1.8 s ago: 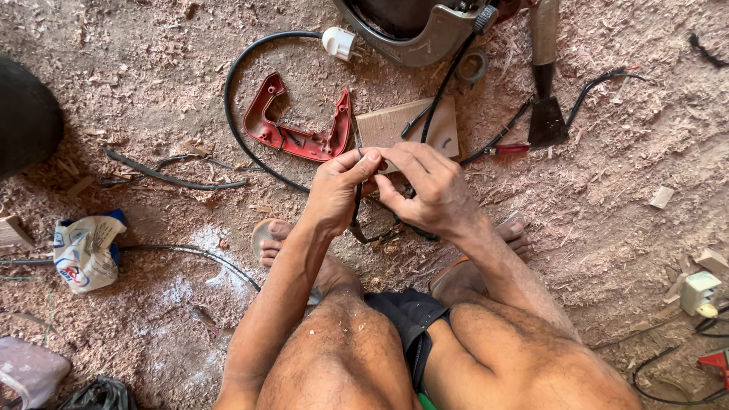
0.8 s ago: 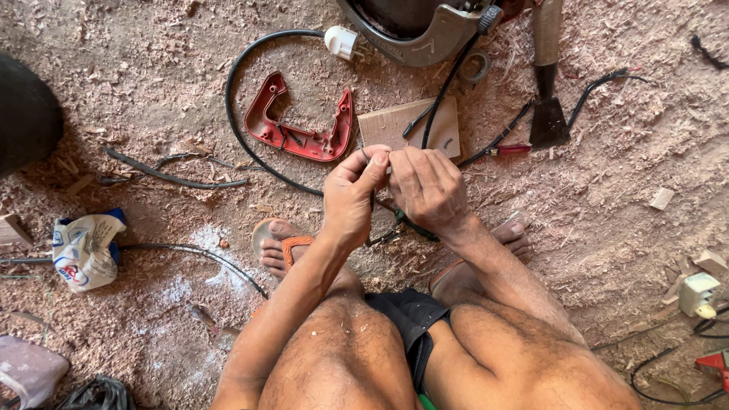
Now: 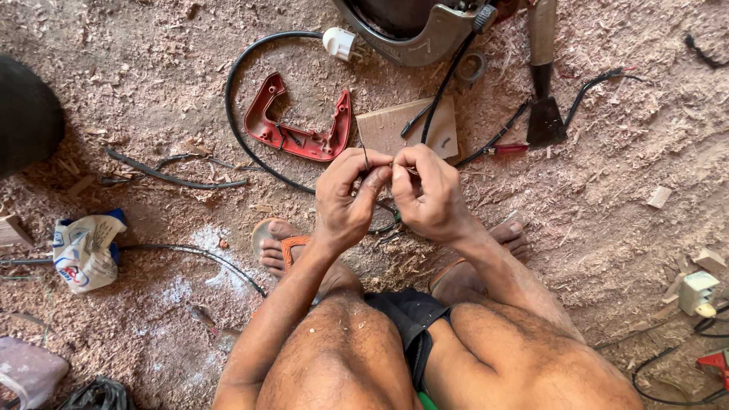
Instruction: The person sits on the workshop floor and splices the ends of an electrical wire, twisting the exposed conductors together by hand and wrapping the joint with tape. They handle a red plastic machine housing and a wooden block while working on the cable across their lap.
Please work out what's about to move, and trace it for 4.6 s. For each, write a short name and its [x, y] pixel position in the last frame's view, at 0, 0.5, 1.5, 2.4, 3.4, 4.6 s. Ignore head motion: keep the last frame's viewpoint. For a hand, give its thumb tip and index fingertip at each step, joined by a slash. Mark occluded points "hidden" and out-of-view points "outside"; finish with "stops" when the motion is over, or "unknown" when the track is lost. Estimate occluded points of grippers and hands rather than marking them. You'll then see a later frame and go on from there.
black power cable with stripped wire ends: [385, 207] [396, 211] [397, 210] [391, 212] [383, 225] [375, 231]
left hand: [386, 170]/[386, 160] [383, 190]/[399, 183] [393, 191]/[395, 179] [387, 185]/[386, 182] [373, 187]/[371, 189] [364, 191]/[366, 192]
right hand: [397, 168]/[401, 165] [410, 190]/[409, 194] [407, 187]/[406, 189] [407, 187]/[405, 173] [392, 203]/[391, 183] [386, 196]/[382, 179]

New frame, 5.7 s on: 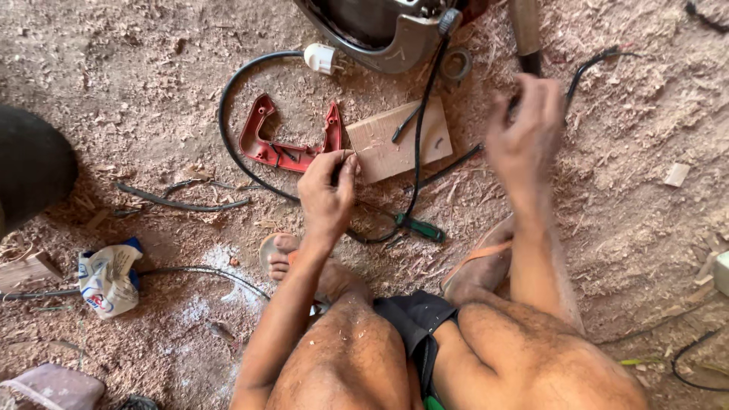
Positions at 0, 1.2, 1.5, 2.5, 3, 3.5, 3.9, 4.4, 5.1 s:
black power cable with stripped wire ends: [408, 214] [403, 212] [380, 234] [372, 230] [374, 233] [386, 247] [413, 207] [417, 196] [426, 185]
wide chisel with wooden handle: [529, 59] [458, 116] [432, 142] [417, 171] [410, 167] [444, 139] [487, 138] [594, 37] [594, 37]
left hand: [351, 159]/[349, 153] [352, 157]/[348, 154] [350, 157]/[347, 152] [347, 158]/[346, 149] [347, 161]/[345, 149] [360, 161]/[357, 157] [356, 165]/[352, 157] [325, 184]/[326, 172] [359, 198]/[361, 186]
right hand: [498, 93]/[511, 84] [424, 145]/[429, 149] [380, 144]/[389, 161] [365, 159]/[373, 174] [357, 157]/[359, 168] [394, 143]/[401, 161] [457, 129]/[455, 149] [593, 70]/[611, 49] [469, 202]/[475, 192]

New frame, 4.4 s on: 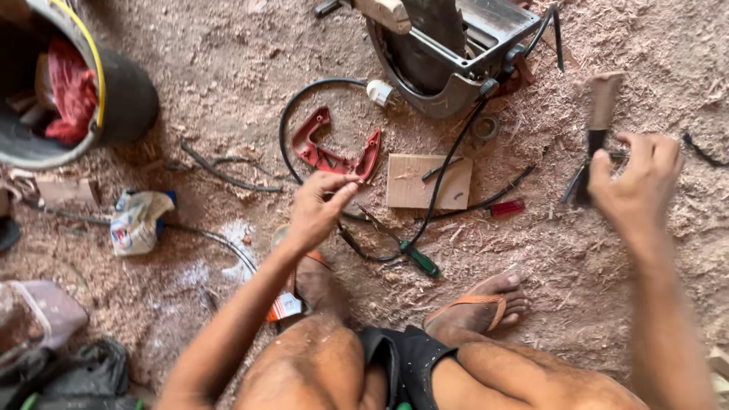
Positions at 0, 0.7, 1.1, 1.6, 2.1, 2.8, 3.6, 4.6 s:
black power cable with stripped wire ends: [426, 222] [437, 211] [445, 184] [431, 214] [436, 212] [441, 217] [527, 207] [518, 220]
left hand: [353, 189]/[356, 181] [379, 204]/[383, 198] [394, 198]/[402, 198] [377, 221]/[388, 221] [407, 222]/[410, 225] [429, 162]/[430, 165] [448, 176]/[448, 180] [466, 146]/[471, 148]
right hand: [594, 159]/[611, 147] [469, 242]/[477, 235] [420, 235]/[410, 216] [401, 252]/[395, 260] [405, 261]/[402, 260] [455, 153]/[462, 164] [555, 127]/[549, 127] [493, 144]/[491, 143]

